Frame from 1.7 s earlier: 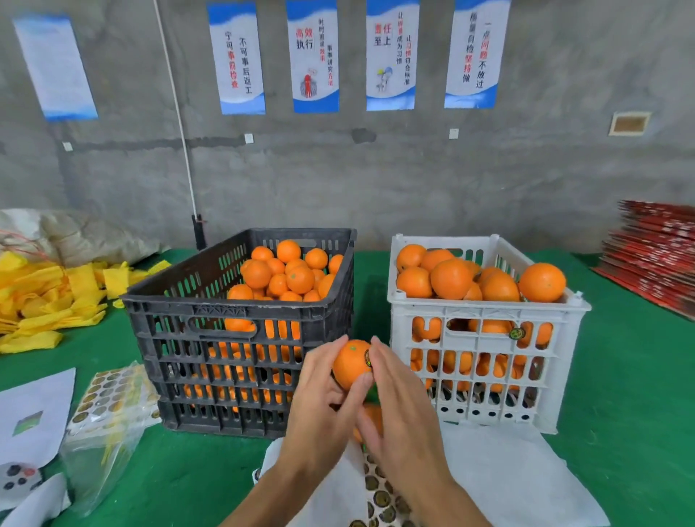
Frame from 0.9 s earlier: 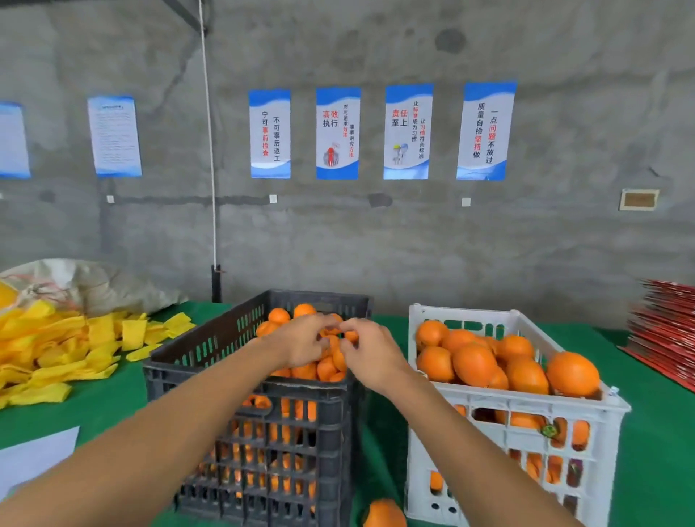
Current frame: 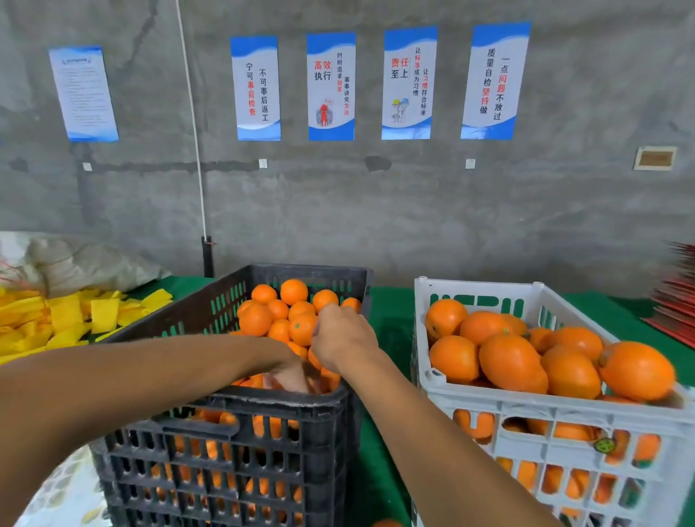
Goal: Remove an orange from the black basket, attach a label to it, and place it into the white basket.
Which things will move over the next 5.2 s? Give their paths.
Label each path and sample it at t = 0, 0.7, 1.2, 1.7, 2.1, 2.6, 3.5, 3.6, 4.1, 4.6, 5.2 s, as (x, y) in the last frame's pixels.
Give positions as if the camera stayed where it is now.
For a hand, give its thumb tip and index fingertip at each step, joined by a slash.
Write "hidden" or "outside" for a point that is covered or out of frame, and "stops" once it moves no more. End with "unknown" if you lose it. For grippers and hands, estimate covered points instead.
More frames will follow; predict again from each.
orange: hidden hidden (310, 347) (383, 355) outside outside outside outside outside outside outside
right hand: (327, 338)/(320, 339) (317, 329)/(320, 331) (326, 317)/(328, 309) (401, 366)/(394, 318) outside outside outside outside outside outside outside

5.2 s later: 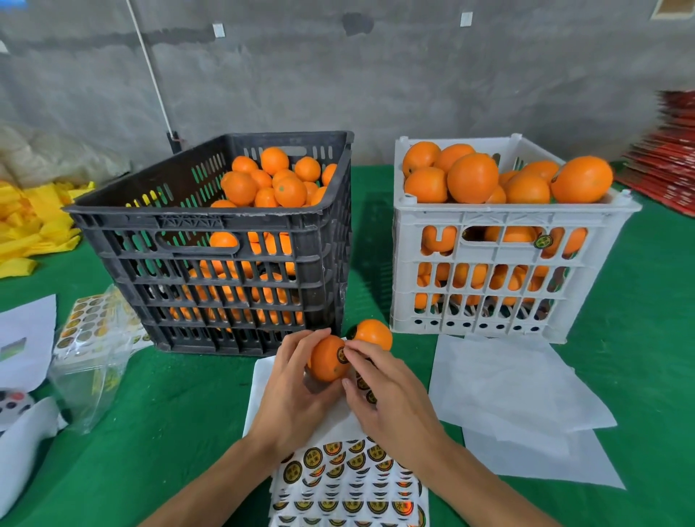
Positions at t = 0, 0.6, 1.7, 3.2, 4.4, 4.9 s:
orange: (329, 359) (446, 155) (456, 156) (498, 162) stops
orange: hidden hidden hidden hidden (323, 127) (307, 346)
round holographic label: (342, 355) (460, 153) hidden (502, 155) stops
left hand: (350, 376)/(333, 332) (447, 188)/(451, 121) (475, 159)/(468, 130) (288, 171)/(289, 169) (344, 168)/(331, 82) (326, 376)/(314, 312)
right hand: (345, 380)/(345, 347) (450, 180)/(471, 138) (487, 139)/(509, 113) (306, 169)/(300, 161) (337, 116)/(351, 88) (354, 345)/(347, 338)

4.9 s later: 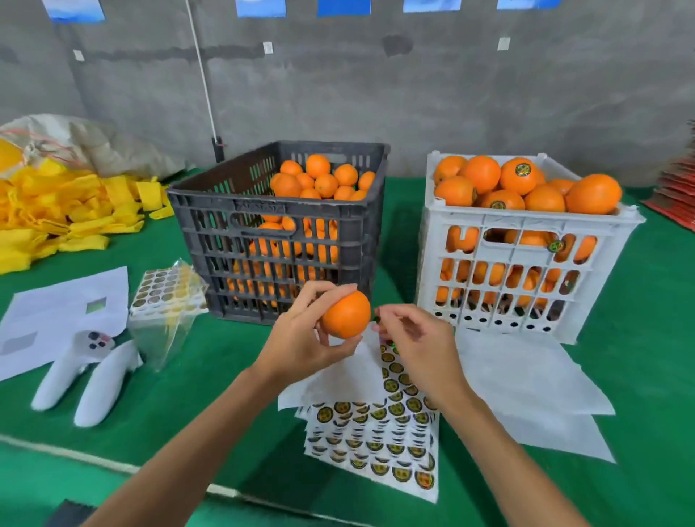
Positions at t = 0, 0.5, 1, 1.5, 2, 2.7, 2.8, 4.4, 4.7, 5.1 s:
orange: (345, 313) (320, 323) (351, 335) (352, 336) (348, 331) (365, 347) (366, 348) (544, 189) stops
empty white backing sheet: (339, 378) (331, 374) (489, 361) (509, 364) stops
left hand: (359, 339)/(353, 287) (335, 346)/(319, 296) (361, 359)/(349, 307) (359, 349)/(347, 308) (353, 342)/(339, 307) (370, 364)/(359, 318) (372, 366)/(361, 320) (284, 225)/(284, 217) (320, 221)/(314, 215) (344, 184)/(342, 187)
right hand: (384, 316)/(378, 311) (354, 377)/(353, 361) (516, 377)/(527, 369) (383, 402)/(375, 357) (377, 391)/(369, 372) (399, 332)/(393, 327) (391, 339)/(385, 334) (456, 163)/(459, 154) (336, 176)/(333, 174) (349, 182)/(350, 168)

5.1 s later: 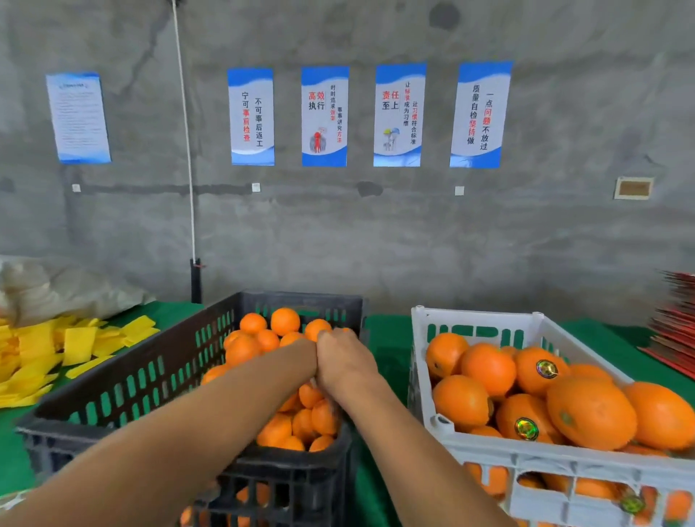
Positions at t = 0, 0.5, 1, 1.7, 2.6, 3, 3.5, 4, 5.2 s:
orange: hidden hidden (357, 402) outside outside outside outside outside outside
left hand: (315, 353)/(313, 353) (330, 353)/(335, 337) (393, 474)/(376, 371) outside outside outside outside outside outside
right hand: (320, 364)/(322, 341) (330, 331)/(333, 309) (387, 430)/(389, 370) outside outside outside outside outside outside

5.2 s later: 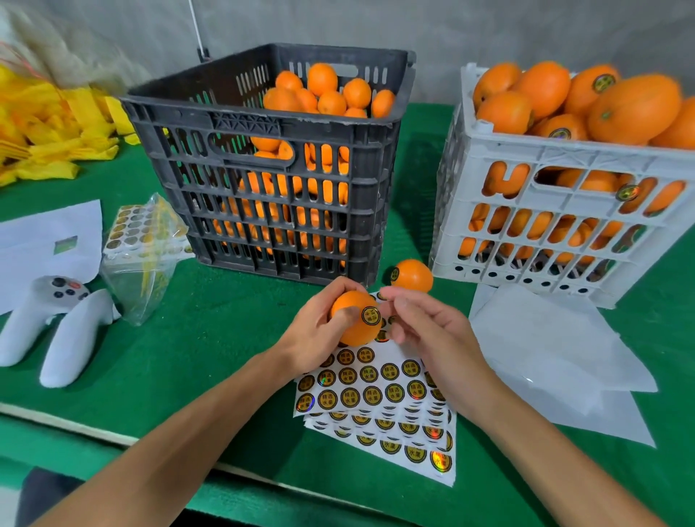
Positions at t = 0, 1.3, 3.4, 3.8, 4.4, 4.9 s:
orange: (355, 317) (383, 258) (485, 75) stops
round holographic label: (371, 315) (407, 238) hidden hidden hidden hidden
left hand: (357, 305)/(366, 296) (400, 248)/(398, 225) unknown
right hand: (399, 301)/(380, 293) (383, 282)/(413, 222) (375, 84)/(361, 81) (368, 70)/(361, 77) (387, 67)/(373, 72) (394, 25)/(402, 3)

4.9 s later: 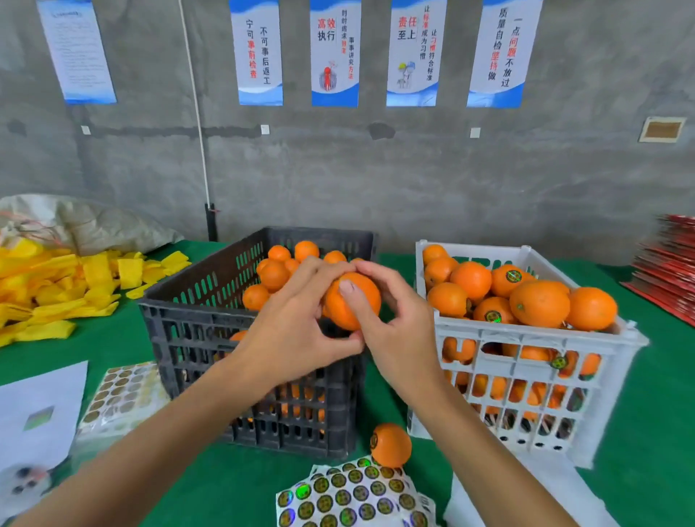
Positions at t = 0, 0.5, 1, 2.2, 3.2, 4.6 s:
orange: (353, 301) (342, 491) (343, 490) (335, 480) (336, 480) (436, 303)
left hand: (364, 336)/(357, 267) outside/(350, 464) (358, 520)/(350, 463) (348, 500)/(340, 457) (349, 496)/(340, 457) (459, 330)/(433, 284)
right hand: (350, 286)/(356, 263) outside/(368, 490) outside/(360, 507) outside/(354, 514) (361, 521)/(358, 501) (433, 357)/(466, 293)

